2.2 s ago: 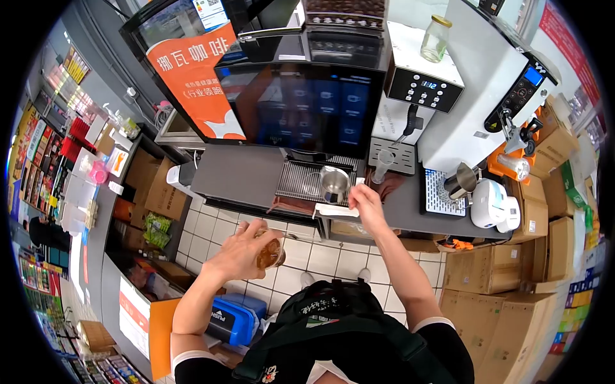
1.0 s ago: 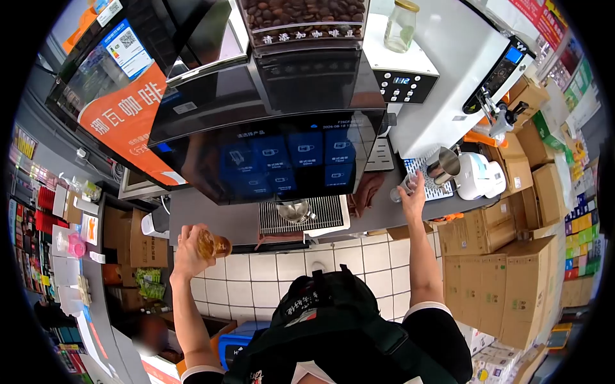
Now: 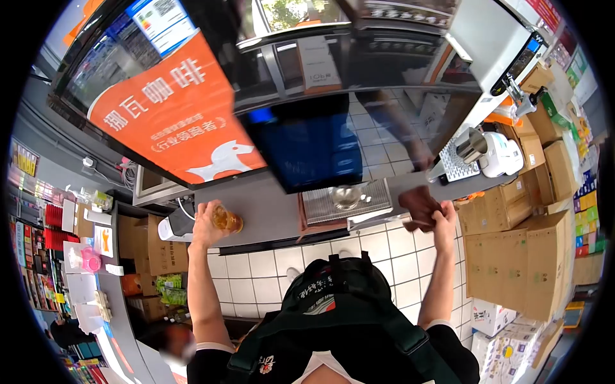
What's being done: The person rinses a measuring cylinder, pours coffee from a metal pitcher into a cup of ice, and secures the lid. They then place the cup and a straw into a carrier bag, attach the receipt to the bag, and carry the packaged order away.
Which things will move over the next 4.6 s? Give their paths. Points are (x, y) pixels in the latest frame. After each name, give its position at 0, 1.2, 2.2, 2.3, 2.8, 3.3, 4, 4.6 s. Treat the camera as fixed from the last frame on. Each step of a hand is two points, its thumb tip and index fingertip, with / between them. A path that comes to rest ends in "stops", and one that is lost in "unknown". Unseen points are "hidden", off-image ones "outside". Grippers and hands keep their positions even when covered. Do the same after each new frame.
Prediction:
dark brown cloth: (419, 206) (310, 266) (188, 314) (186, 333) (193, 376) outside hidden hidden
left hand: (224, 232)/(218, 203) (222, 226)/(217, 197) (177, 312)/(182, 305) (169, 329)/(171, 319) (182, 379)/(190, 375) outside (152, 250)/(141, 241) (161, 246)/(153, 240)
right hand: (435, 215)/(438, 209) (327, 251)/(322, 247) (195, 311)/(195, 309) (187, 325)/(186, 323) (187, 371)/(195, 368) (194, 323)/(197, 320) (142, 273)/(141, 260) (81, 30)/(84, 27)

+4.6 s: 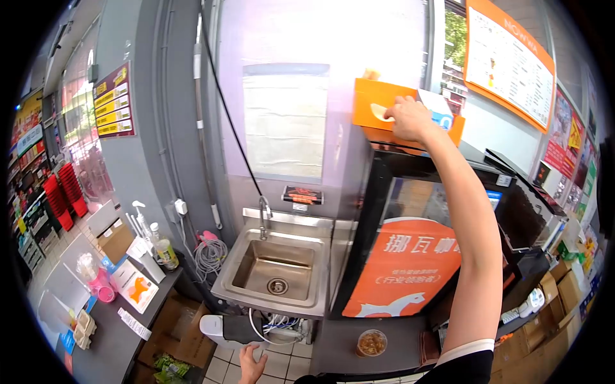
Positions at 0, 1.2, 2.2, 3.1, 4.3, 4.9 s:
round white sealing paper: hidden (391, 339) (510, 347) (526, 324) (466, 359) (369, 344)
clear plastic lid: hidden hidden hidden (539, 270) (514, 347) (389, 345)
left hand: (267, 357)/(258, 347) (366, 366)/(354, 323) (509, 338)/(508, 338) (524, 325)/(522, 326) (458, 365)/(455, 368) (354, 347)/(353, 351)
right hand: (400, 123)/(391, 118) (416, 340)/(423, 335) (542, 324)/(540, 323) (536, 272)/(545, 266) (522, 349)/(505, 344) (396, 357)/(389, 329)

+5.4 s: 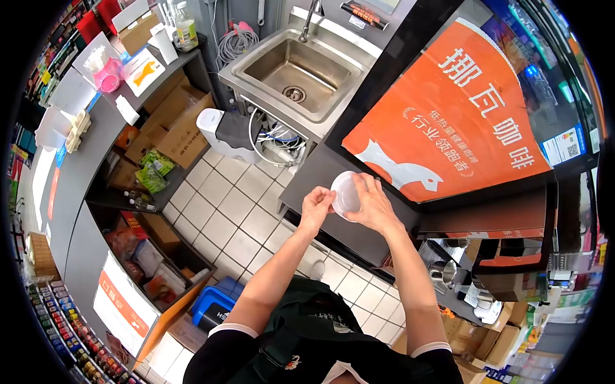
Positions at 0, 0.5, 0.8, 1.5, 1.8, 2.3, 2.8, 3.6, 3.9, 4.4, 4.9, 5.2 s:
left hand: (334, 192)/(331, 196) (336, 201)/(333, 204) (334, 201)/(333, 203) (333, 202)/(332, 195) (351, 214)/(345, 184) (353, 212)/(347, 185) (354, 209)/(348, 185) (356, 204)/(349, 184) (355, 206)/(348, 184) (355, 210)/(348, 183) (356, 209)/(345, 182) (344, 220)/(335, 188)
right hand: (348, 217)/(356, 175) (347, 216)/(356, 174) (345, 217)/(348, 176) (347, 216)/(348, 178) (344, 217)/(346, 179) (337, 211)/(341, 181) (336, 211)/(336, 185) (331, 202)/(336, 185) (334, 192)/(344, 179) (343, 216)/(341, 181) (333, 203)/(355, 176) (333, 210)/(356, 176)

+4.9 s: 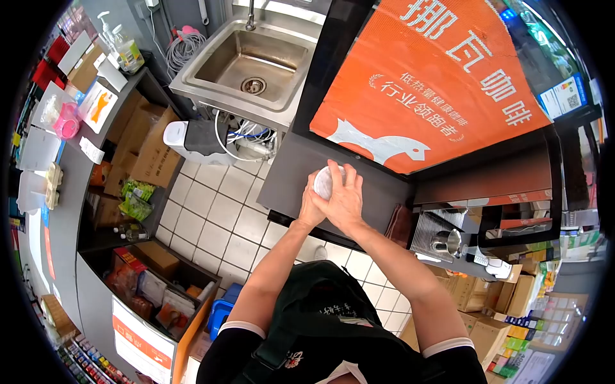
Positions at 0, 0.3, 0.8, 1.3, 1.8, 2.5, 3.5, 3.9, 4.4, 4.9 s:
clear plastic cup of iced coffee: (325, 187) (324, 188) (324, 194) (326, 192) (312, 201) (132, 178) (58, 178) (60, 173) stops
round white sealing paper: (325, 182) (324, 184) (323, 190) (325, 189) (317, 184) (140, 157) (56, 178) (58, 171) stops
clear plastic lid: (328, 181) (326, 183) (325, 188) (327, 187) (320, 182) (141, 155) (56, 178) (58, 171) stops
left hand: (340, 196)/(322, 170) (329, 211)/(312, 179) (305, 249)/(286, 227) (296, 249)/(277, 232) (286, 214)/(293, 209) (154, 265)/(159, 259) (76, 238)/(80, 237) (63, 221)/(65, 221) (50, 167)/(51, 161) (92, 124)/(93, 123)
right hand: (313, 197)/(331, 162) (314, 205)/(332, 162) (337, 215)/(311, 177) (337, 212)/(316, 174) (328, 208)/(307, 168) (129, 167)/(131, 141) (62, 183)/(54, 175) (62, 184)/(53, 173) (106, 114)/(108, 109) (107, 114)/(110, 111)

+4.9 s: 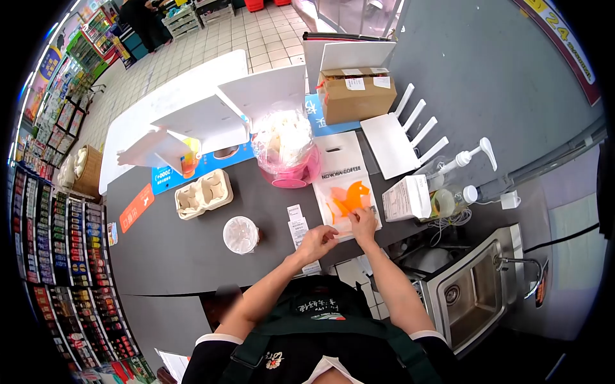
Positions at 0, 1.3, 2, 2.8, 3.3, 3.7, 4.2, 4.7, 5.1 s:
white carrier bag with orange horse logo: (346, 192) (205, 307) (180, 289) (191, 288) (198, 274) (201, 273) (212, 271) (223, 270) (208, 268)
left hand: (336, 241)/(335, 233) (193, 304)/(200, 296) (153, 278)/(158, 275) (200, 273)/(204, 274) (205, 282)/(204, 276) (199, 288)/(197, 289) (213, 294)/(211, 288) (209, 284)/(204, 276) (200, 271)/(202, 265)
right hand: (348, 215)/(353, 215) (217, 282)/(216, 274) (198, 280)/(196, 275) (203, 279)/(207, 279) (213, 267)/(213, 267) (229, 266)/(223, 261) (233, 261)/(234, 255) (241, 259)/(241, 252) (211, 271)/(206, 261)

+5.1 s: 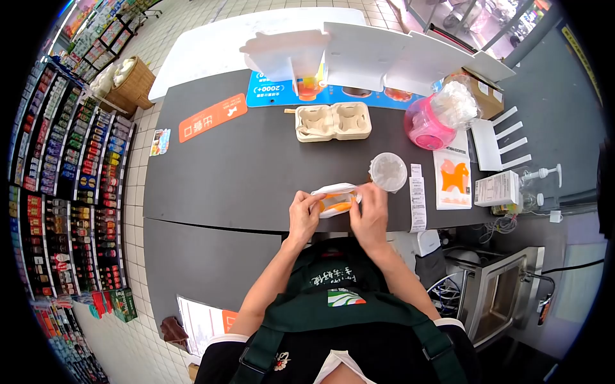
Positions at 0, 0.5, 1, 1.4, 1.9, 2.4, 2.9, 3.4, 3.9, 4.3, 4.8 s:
clear plastic cup of iced coffee: (386, 173) (386, 173) (357, 183) (323, 203) (322, 202) (324, 201) (324, 200) (334, 203) (338, 202) stops
round white sealing paper: (388, 171) (388, 171) (362, 180) (324, 202) (322, 203) (324, 201) (324, 200) (334, 204) (339, 201) stops
clear plastic lid: (388, 171) (388, 171) (365, 179) (325, 202) (323, 203) (325, 201) (325, 200) (334, 203) (339, 201) stops
white carrier bag with orange horse logo: (335, 201) (336, 205) (339, 202) (319, 207) (316, 205) (317, 205) (317, 205) (328, 211) (337, 216) (340, 215) (350, 198)
left hand: (317, 203)/(324, 195) (320, 204)/(323, 192) (328, 204)/(329, 188) (320, 207)/(318, 186) (315, 188)/(316, 186) (316, 187)/(315, 182) (311, 189)/(312, 188) (334, 197)/(337, 181) (335, 212)/(342, 190) stops
right hand: (354, 202)/(357, 188) (359, 188)/(360, 158) (366, 199)/(359, 159) (334, 216)/(321, 185) (332, 224)/(315, 182) (330, 229)/(334, 175) (328, 223)/(336, 173) (328, 227)/(339, 169) (345, 208)/(343, 210) (344, 204)/(347, 206) (345, 184)/(343, 184)

